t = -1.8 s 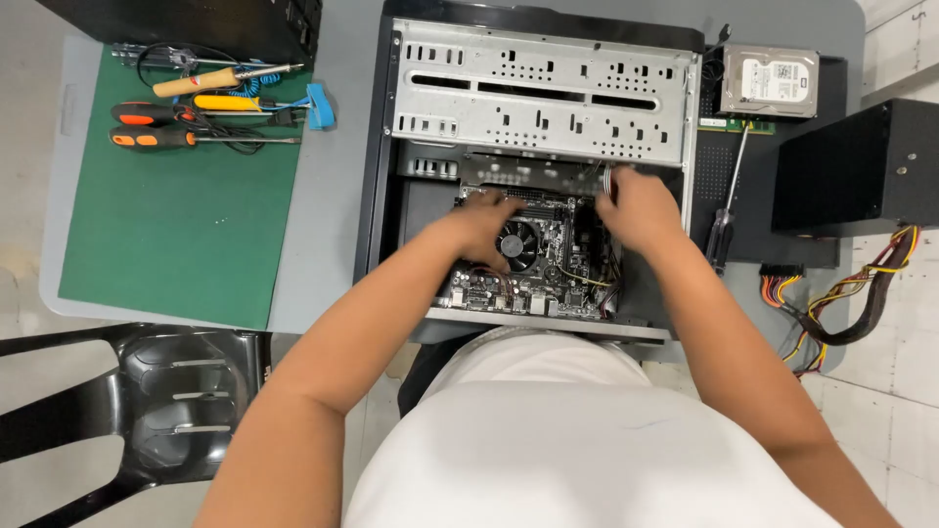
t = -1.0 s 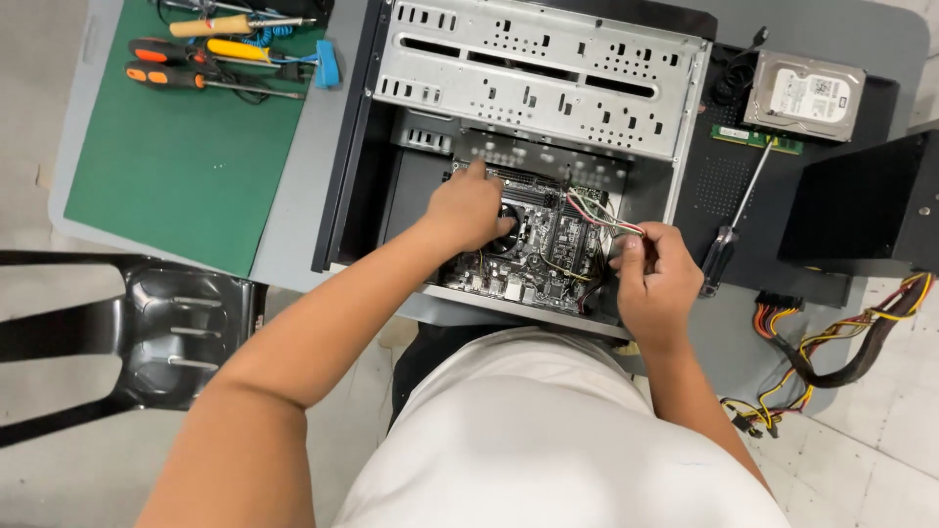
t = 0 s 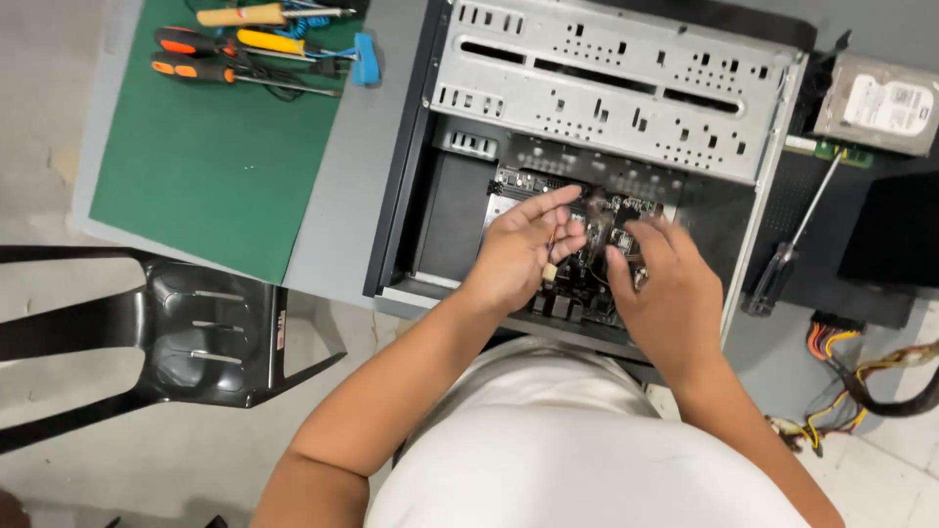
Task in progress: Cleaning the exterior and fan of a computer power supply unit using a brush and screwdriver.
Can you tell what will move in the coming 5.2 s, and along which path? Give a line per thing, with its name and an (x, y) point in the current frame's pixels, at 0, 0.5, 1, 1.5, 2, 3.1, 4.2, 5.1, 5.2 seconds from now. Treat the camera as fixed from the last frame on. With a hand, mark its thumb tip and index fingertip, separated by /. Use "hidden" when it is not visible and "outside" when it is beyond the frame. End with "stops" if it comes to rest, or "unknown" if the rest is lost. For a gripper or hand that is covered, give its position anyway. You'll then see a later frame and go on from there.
bundle of thin colored case wires: (602, 227) hidden hidden hidden (595, 222) (621, 261) (604, 262) (622, 265) (620, 265)
left hand: (552, 216)/(570, 192) (584, 235)/(606, 229) (580, 240)/(598, 240) (584, 236)/(598, 235) (554, 216)/(550, 203) (554, 222)/(551, 203) (542, 224)/(541, 213) (495, 276)/(496, 268) (510, 286)/(476, 274)
right hand: (614, 246)/(631, 226) (561, 270)/(564, 258) (568, 286)/(564, 270) (557, 280)/(562, 263) (541, 288)/(548, 287) (555, 283)/(564, 289) (572, 310)/(576, 302) (645, 284)/(637, 282) (642, 284)/(635, 282)

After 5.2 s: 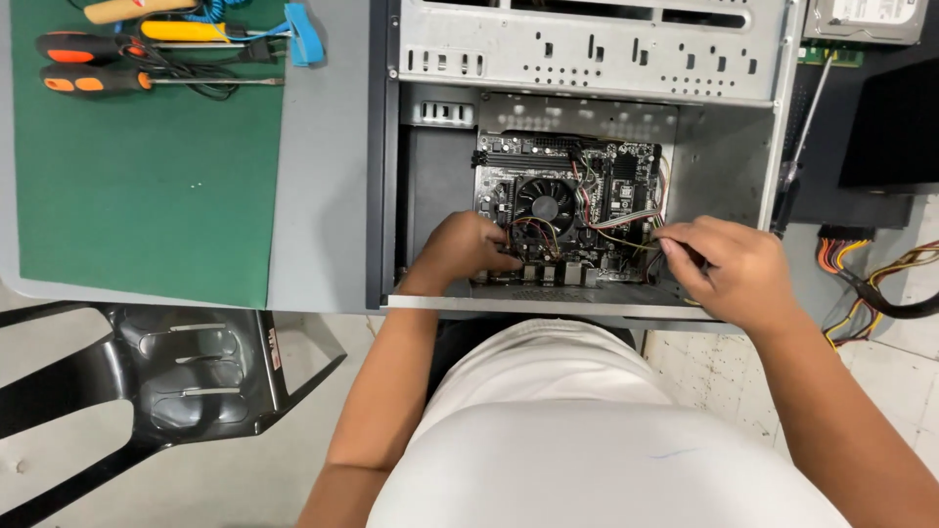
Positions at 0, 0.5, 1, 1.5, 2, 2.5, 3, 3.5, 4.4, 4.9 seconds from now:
left hand: (520, 266)/(482, 260) (524, 253)/(520, 255) (483, 235)/(492, 227) (446, 283)/(455, 272) (440, 276)/(451, 267) (440, 276)/(453, 266) (439, 278)/(453, 265) (439, 276)/(452, 262) (442, 272)/(453, 260) (446, 272)/(454, 260)
right hand: (669, 240)/(659, 239) (541, 290)/(560, 278) (580, 253)/(578, 247) (567, 260)/(566, 247) (572, 259)/(574, 254) (568, 260)/(575, 255) (575, 267)/(577, 256) (570, 266)/(576, 256) (573, 258)/(577, 256) (573, 255)/(575, 253)

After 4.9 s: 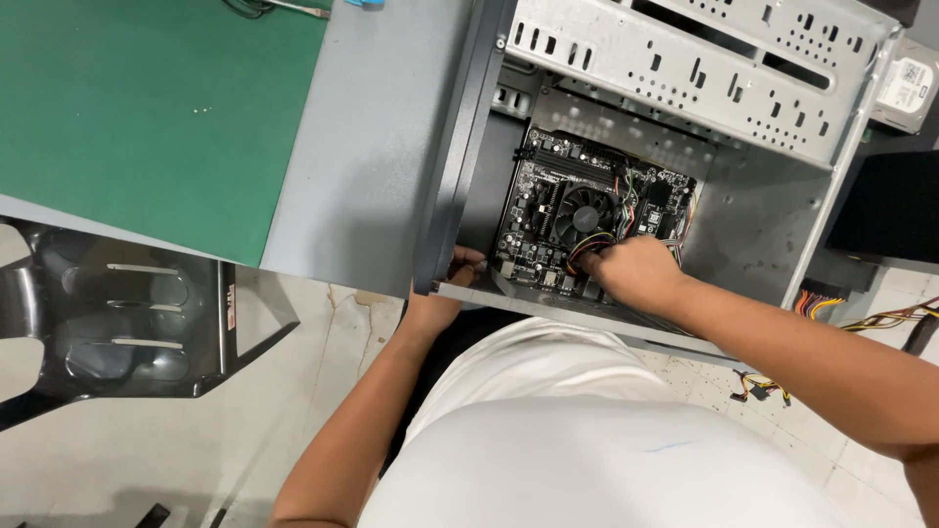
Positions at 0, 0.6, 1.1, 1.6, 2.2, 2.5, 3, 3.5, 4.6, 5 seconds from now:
open computer case: (648, 151) (648, 151) (648, 151) (648, 151) (648, 151) (652, 145) (626, 127) (563, 107) (540, 107) (540, 108)
blue and yellow paintbrush: hidden hidden hidden hidden hidden hidden hidden (707, 297) (721, 274) (716, 273)
left hand: (475, 263)/(485, 252) (480, 255)/(477, 249) (482, 252)/(479, 244) (473, 257)/(480, 246) (457, 331)/(436, 363) (494, 221)/(432, 148) (476, 208)/(433, 149) (459, 183)/(420, 147) (428, 188)/(401, 206) (429, 190)/(401, 211)
right hand: (598, 269)/(599, 267) (594, 276)/(597, 266) (597, 275)/(600, 267) (574, 271)/(585, 280) (703, 301)/(696, 290) (729, 313)/(718, 317) (742, 326)/(724, 322) (729, 313)/(731, 317) (715, 309)/(717, 318) (712, 306)/(713, 315)

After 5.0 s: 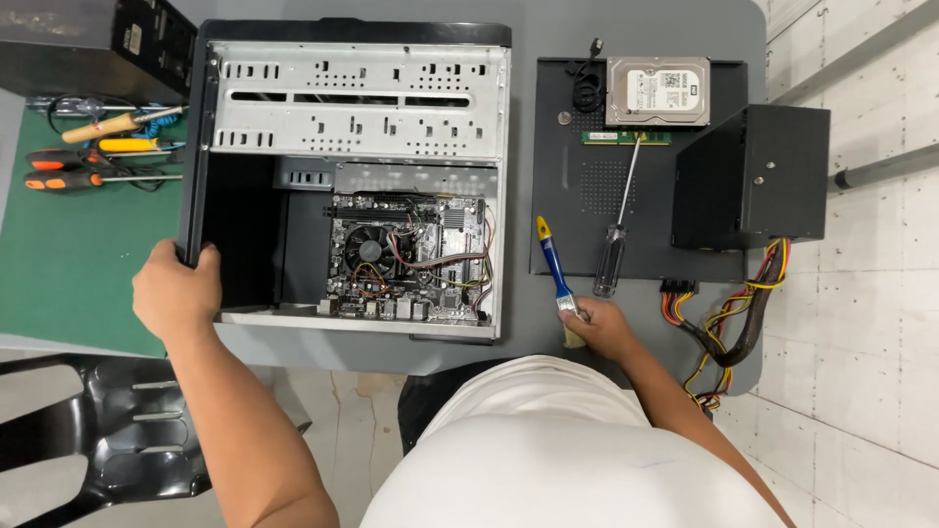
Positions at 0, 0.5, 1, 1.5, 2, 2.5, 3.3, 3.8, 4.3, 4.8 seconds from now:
blue and yellow paintbrush: (559, 282) (569, 278) (639, 269) (628, 247) (626, 301) (777, 299) (637, 355) (648, 196) (408, 333) (358, 248)
green RAM stick: (627, 138) (627, 138) (627, 138) (627, 138) (633, 136) (640, 189) (603, 215) (435, 183) (399, 218) (311, 161)
black-handled screwdriver: (622, 219) (622, 219) (622, 219) (634, 229) (627, 280) (621, 271) stops
left hand: (204, 250)/(191, 268) (206, 249)/(190, 268) (206, 253)/(192, 272) (564, 127)/(569, 101) (586, 138)/(582, 132) (621, 193)/(614, 201) (535, 261)/(548, 262) (387, 239)/(403, 248) (358, 251)/(340, 279) (283, 192)/(290, 194)
right hand: (563, 314)/(572, 323) (571, 314)/(581, 322) (626, 259)/(616, 256) (614, 259)/(628, 267) (603, 309)/(623, 325) (713, 277)/(682, 272) (536, 302)/(538, 282) (535, 137)/(547, 125) (328, 255)/(329, 231) (365, 251)/(365, 242)

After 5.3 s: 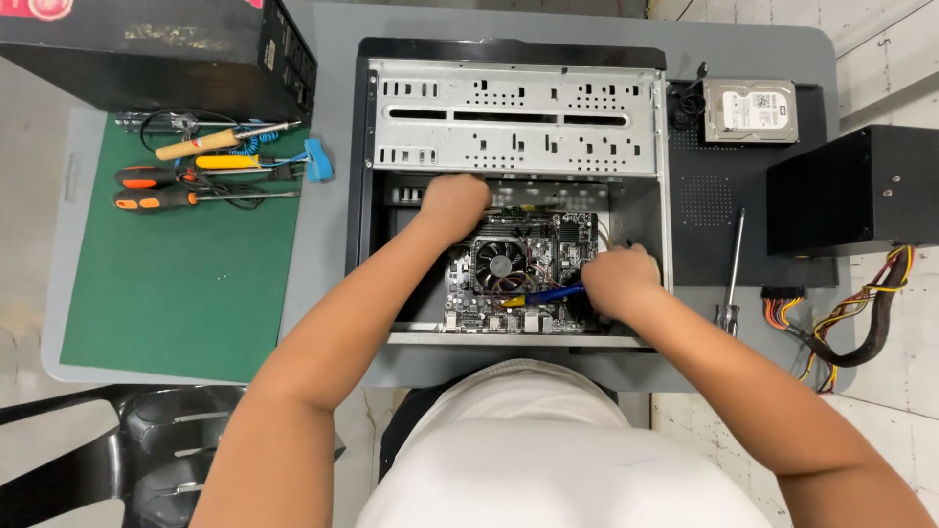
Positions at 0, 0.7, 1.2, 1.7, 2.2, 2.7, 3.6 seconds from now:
bundle of thin colored case wires: (610, 246) (627, 266) (612, 269) (606, 272) stops
blue and yellow paintbrush: (560, 293) (632, 298) (624, 307) stops
left hand: (475, 207)/(471, 207) (460, 218)/(466, 226) (459, 223)/(466, 231) (460, 221)/(467, 229) (460, 220)/(468, 227) (454, 215)/(465, 226) (466, 221)/(469, 230)
right hand: (603, 289)/(606, 292) (667, 317)/(671, 317) (654, 324)/(664, 328) (653, 327)/(657, 321) stops

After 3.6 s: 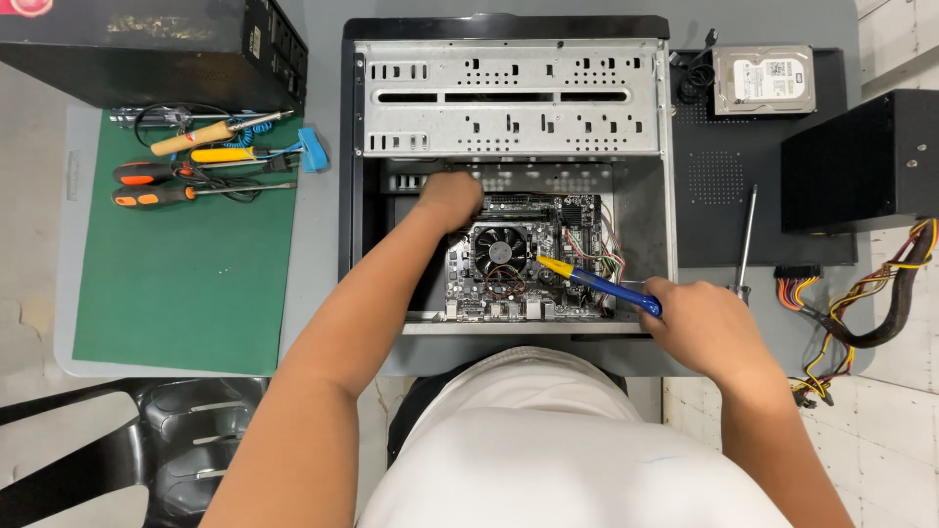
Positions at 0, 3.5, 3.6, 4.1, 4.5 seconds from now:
blue and yellow paintbrush: (619, 292) (669, 95) (665, 93) (665, 74) (815, 83)
right hand: (649, 313)/(653, 302) (662, 112)/(666, 103) (658, 106)/(667, 99) (657, 100)/(671, 95) (732, 95)/(737, 95)

